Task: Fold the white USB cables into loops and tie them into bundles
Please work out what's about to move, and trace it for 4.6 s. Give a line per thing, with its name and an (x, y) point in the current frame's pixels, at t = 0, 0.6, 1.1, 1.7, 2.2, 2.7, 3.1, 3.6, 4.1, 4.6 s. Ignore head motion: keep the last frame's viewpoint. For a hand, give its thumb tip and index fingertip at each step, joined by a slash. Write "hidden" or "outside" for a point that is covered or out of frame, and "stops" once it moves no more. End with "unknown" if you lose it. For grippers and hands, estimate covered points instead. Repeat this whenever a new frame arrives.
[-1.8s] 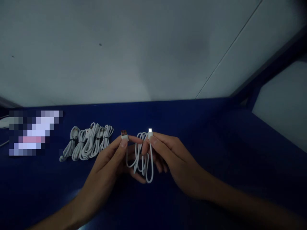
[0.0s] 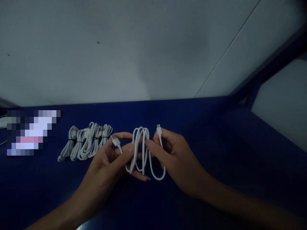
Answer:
untied white USB cable: (141, 151) (141, 150) (140, 155) (141, 144) (140, 150) (144, 153) (142, 156) (142, 150) (144, 154) (145, 155)
left hand: (139, 147)/(137, 138) (128, 139)/(150, 133) (144, 155)/(153, 134) (133, 139)/(144, 130) (138, 146)/(149, 145) (144, 151)/(153, 154) (144, 150)/(148, 158) (138, 147)/(146, 152) (143, 151)/(152, 163) (145, 155)/(147, 163)
right hand: (145, 140)/(157, 152) (139, 140)/(136, 154) (135, 151)/(129, 163) (145, 131)/(139, 145) (149, 131)/(164, 157) (149, 141)/(155, 158) (148, 144)/(149, 165) (154, 137)/(159, 158) (148, 142)/(154, 163) (145, 181)/(144, 168)

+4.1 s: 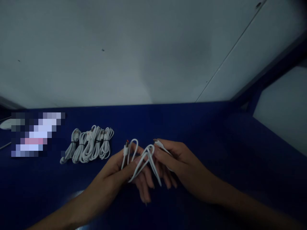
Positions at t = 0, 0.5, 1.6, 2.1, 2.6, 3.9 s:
untied white USB cable: (145, 159) (146, 160) (148, 156) (150, 153) (150, 152) (147, 144)
left hand: (144, 156)/(153, 168) (146, 160)/(148, 168) (147, 159)/(154, 168) (148, 154)/(154, 164) (149, 157)/(154, 157) (134, 148)/(147, 147)
right hand: (150, 147)/(155, 168) (146, 186)/(145, 173) (147, 154)/(157, 161) (151, 150)/(162, 158) (156, 146)/(167, 155) (169, 128)/(163, 147)

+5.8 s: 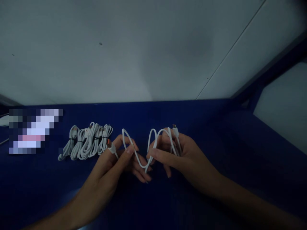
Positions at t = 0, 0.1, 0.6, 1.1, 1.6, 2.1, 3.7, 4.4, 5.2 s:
untied white USB cable: (150, 148) (150, 148) (151, 147) (149, 147) (147, 153) (146, 159) (149, 156) (147, 160) (153, 161)
left hand: (138, 148)/(141, 153) (138, 148)/(142, 154) (140, 147)/(148, 156) (139, 148)/(148, 151) (140, 151)/(155, 140) (145, 159)/(162, 143) (140, 166)/(151, 171) (134, 157)/(148, 174) (151, 175)/(149, 153)
right hand: (148, 151)/(154, 157) (147, 155)/(154, 156) (148, 152)/(153, 152) (149, 151)/(154, 155) (146, 167)/(152, 165) (147, 177)/(139, 169) (143, 167)/(149, 158) (143, 168)/(145, 167) (149, 165)/(155, 169)

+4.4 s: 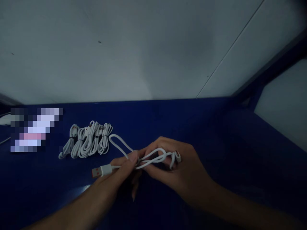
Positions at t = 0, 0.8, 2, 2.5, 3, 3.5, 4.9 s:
untied white USB cable: (146, 158) (152, 159) (161, 141) (150, 151) (147, 146) (152, 155) (147, 162)
left hand: (133, 155)/(147, 172) (150, 172)/(149, 151) (145, 160)/(137, 129) (147, 163)/(153, 141) (129, 152)/(139, 136) (132, 142)/(142, 142) (138, 147)/(149, 152)
right hand: (142, 165)/(144, 165) (148, 163)/(154, 167) (159, 136)/(174, 150) (146, 151)/(149, 164) (150, 152)/(149, 154) (157, 149)/(158, 161) (157, 141)/(153, 152)

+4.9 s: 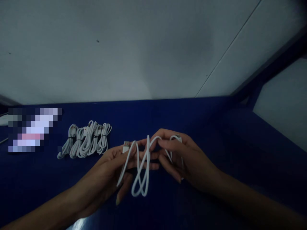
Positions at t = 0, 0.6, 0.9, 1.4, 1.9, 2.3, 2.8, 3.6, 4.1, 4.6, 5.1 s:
untied white USB cable: (146, 161) (146, 155) (145, 156) (141, 150) (144, 162) (145, 161) (142, 146) (142, 145) (143, 148) stops
left hand: (137, 146)/(149, 152) (130, 137)/(150, 144) (130, 138)/(148, 149) (125, 133)/(142, 144) (127, 136)/(139, 160) (128, 137)/(143, 161) (120, 131)/(141, 140) (121, 133)/(143, 146) (126, 136)/(149, 147) (126, 134)/(144, 144) (126, 135)/(146, 145)
right hand: (156, 140)/(152, 151) (162, 129)/(153, 143) (167, 127)/(155, 140) (161, 127)/(155, 135) (170, 116)/(161, 135) (175, 113)/(167, 134) (179, 110)/(167, 127) (176, 113)/(164, 139) (171, 116)/(158, 141) (170, 118)/(156, 139) (169, 118)/(156, 137)

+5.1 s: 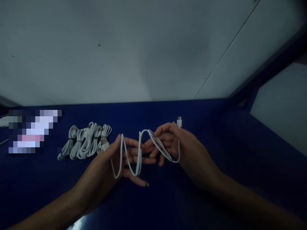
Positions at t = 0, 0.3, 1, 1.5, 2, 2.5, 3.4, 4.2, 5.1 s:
untied white USB cable: (141, 149) (141, 147) (140, 153) (141, 152) (141, 154) (142, 157) (142, 158) (142, 159) (142, 160)
left hand: (126, 136)/(146, 146) (126, 137)/(146, 143) (128, 139)/(140, 150) (129, 139)/(145, 147) (131, 139)/(149, 149) (135, 139)/(153, 153) (132, 141)/(149, 148) (131, 141)/(150, 148) (142, 150)/(151, 153)
right hand: (168, 120)/(155, 138) (169, 119)/(155, 132) (159, 132)/(151, 136) (158, 131)/(146, 139) (159, 131)/(146, 142) (156, 134)/(146, 152) (160, 127)/(151, 146) (154, 135)/(152, 160) (150, 141)/(153, 164)

